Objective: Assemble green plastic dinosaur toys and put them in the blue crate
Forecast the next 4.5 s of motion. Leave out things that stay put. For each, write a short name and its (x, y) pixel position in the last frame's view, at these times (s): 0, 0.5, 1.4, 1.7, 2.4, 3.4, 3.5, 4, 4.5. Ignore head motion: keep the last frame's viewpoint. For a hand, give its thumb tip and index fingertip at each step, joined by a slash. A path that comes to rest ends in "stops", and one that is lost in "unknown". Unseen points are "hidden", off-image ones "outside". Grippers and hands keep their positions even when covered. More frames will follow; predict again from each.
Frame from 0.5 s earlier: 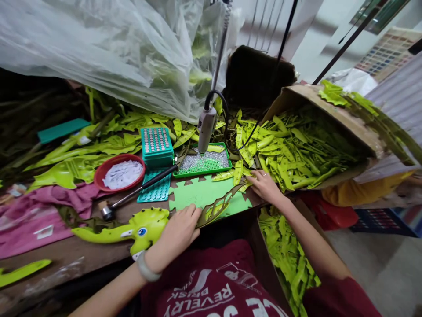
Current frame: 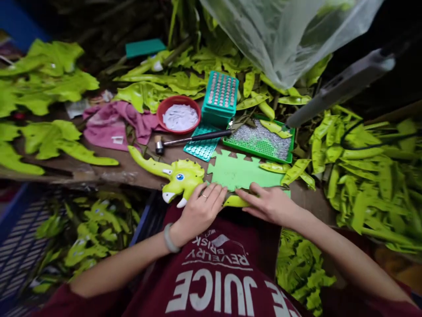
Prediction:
green dinosaur toy bow: (188, 179) (176, 175) (181, 169) (190, 174) stops
small green limb cover: (236, 201) (235, 204) (242, 203) (242, 193) (244, 185) (244, 185) (244, 185) (244, 185) (250, 186)
gray electric screwdriver: (343, 86) (343, 86) (343, 86) (343, 86) (364, 80) (362, 82) (363, 87) (334, 105) (325, 107)
left hand: (223, 201)/(226, 190) (228, 213)/(225, 195) (227, 210)/(230, 197) (224, 198)/(230, 192) (248, 159)/(253, 145) (279, 156)/(288, 144) (283, 153)/(293, 140) (278, 129)/(278, 129) (227, 190)/(245, 186)
right hand: (246, 211)/(238, 194) (247, 216)/(232, 196) (260, 217)/(270, 214) (293, 139)/(304, 125) (318, 127)/(323, 109) (336, 121)/(341, 111) (334, 126)/(341, 115) (300, 134)/(305, 126) (298, 132)/(303, 126)

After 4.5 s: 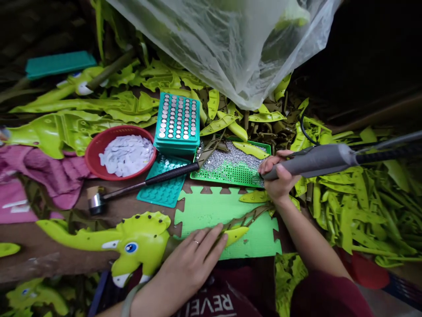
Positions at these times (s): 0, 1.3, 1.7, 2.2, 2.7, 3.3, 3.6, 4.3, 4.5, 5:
green dinosaur toy bow: (146, 242) (147, 244) (151, 243) (155, 239) (152, 238) stops
small green limb cover: (232, 236) (232, 231) (235, 229) (233, 227) (225, 233) (222, 231) (225, 229) (217, 236) (219, 234) (224, 231)
gray electric screwdriver: (311, 162) (287, 305) (309, 240) (303, 163) outside (311, 225) (310, 169) (254, 279) (211, 294) (317, 173)
left hand: (203, 250)/(225, 235) (217, 247)/(227, 232) (221, 243)/(229, 229) (205, 244)/(226, 230) (206, 241)/(208, 233) (202, 242)/(209, 230) (205, 241)/(209, 229) (199, 246)/(204, 231) (198, 247)/(204, 232) (203, 246)/(205, 230)
right hand: (277, 164)/(281, 154) (252, 280)/(261, 246) (275, 233)/(264, 210) (276, 162)/(280, 156) (236, 315)/(214, 307) (288, 218)/(281, 195) (284, 168)/(283, 159) (233, 296)/(229, 245) (195, 280)/(196, 242) (293, 171)/(295, 160)

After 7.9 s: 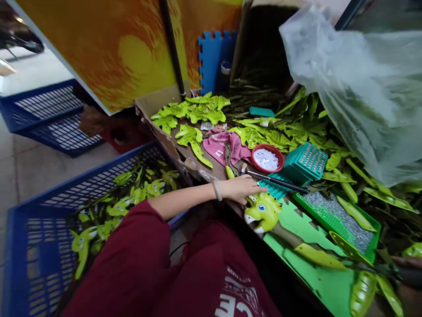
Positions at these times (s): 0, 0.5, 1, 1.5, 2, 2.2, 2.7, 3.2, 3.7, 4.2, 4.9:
green dinosaur toy bow: (265, 211) (205, 229) (195, 224) (201, 208) (207, 201) (209, 199) (192, 210) (206, 220) (215, 209) (213, 210) (211, 197)
small green limb cover: (320, 256) (268, 227) (223, 180) (225, 168) (227, 162) (227, 161) (237, 175) (235, 173) (234, 168) (232, 169) (233, 144)
black-handled mallet: (274, 180) (274, 180) (257, 174) (271, 158) (244, 190) (277, 178) (277, 203) (272, 217) (255, 194) (239, 202) (282, 220)
left hand: (247, 202)/(264, 193) (178, 231)/(187, 212) (179, 238)/(181, 213) (186, 225)/(191, 203) (198, 217)/(199, 194) (200, 216)/(200, 192) (177, 225)/(193, 212) (196, 232)/(195, 208) (206, 227)/(207, 203) (205, 225)/(204, 203) (204, 209)/(196, 189)

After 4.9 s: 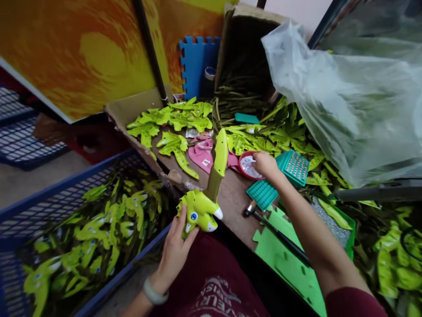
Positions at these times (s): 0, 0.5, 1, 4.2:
green dinosaur toy bow: (199, 211) (207, 203) (203, 217) hidden
small green limb cover: (221, 152) (223, 150) (225, 160) hidden
left hand: (192, 226)/(182, 204) (205, 227)/(194, 198) (198, 241)/(194, 212) (204, 104)/(201, 99)

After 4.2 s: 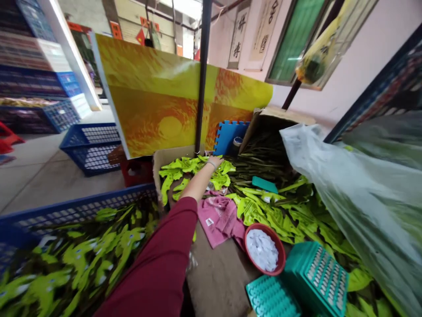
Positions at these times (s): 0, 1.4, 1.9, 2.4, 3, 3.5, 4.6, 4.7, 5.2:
green dinosaur half shell: (223, 167) outside outside outside outside outside outside outside outside
brown plastic bow limb: hidden hidden (249, 183) (231, 152) outside (248, 247) outside outside outside
empty teal battery tray: (265, 185) (265, 185) (265, 185) (249, 217) (247, 291) (234, 268) (260, 217) stops
left hand: (227, 164)/(226, 159) outside (256, 184)/(253, 177) (230, 157)/(228, 158) outside (235, 259)/(237, 240) outside outside outside

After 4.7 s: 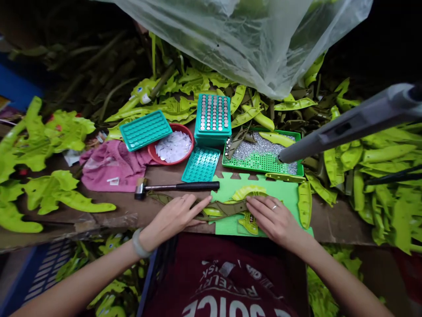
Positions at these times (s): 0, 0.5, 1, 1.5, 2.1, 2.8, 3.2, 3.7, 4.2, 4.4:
green dinosaur half shell: (247, 204) (252, 205) (258, 204) (258, 204) (257, 199) (253, 204) (251, 202) (249, 201) (249, 202) (253, 209)
brown plastic bow limb: (208, 209) (202, 212) (187, 210) (202, 214) (199, 213) (189, 217) (190, 213) stops
left hand: (199, 216)/(210, 198) (219, 226)/(229, 206) (233, 235)/(242, 215) (254, 241)/(248, 221) (250, 229)/(253, 231) (247, 229)/(242, 224) (237, 235)/(243, 228) (232, 234)/(241, 228) (233, 233)/(243, 226) (235, 235)/(243, 229)
right hand: (257, 214)/(245, 206) (262, 222)/(246, 209) (279, 231)/(267, 219) (257, 223)/(256, 222) (264, 228)/(264, 228) (250, 233)/(245, 231) (249, 223)/(247, 226) (247, 222)/(249, 229) (248, 221)/(250, 227) (263, 230)/(259, 223)

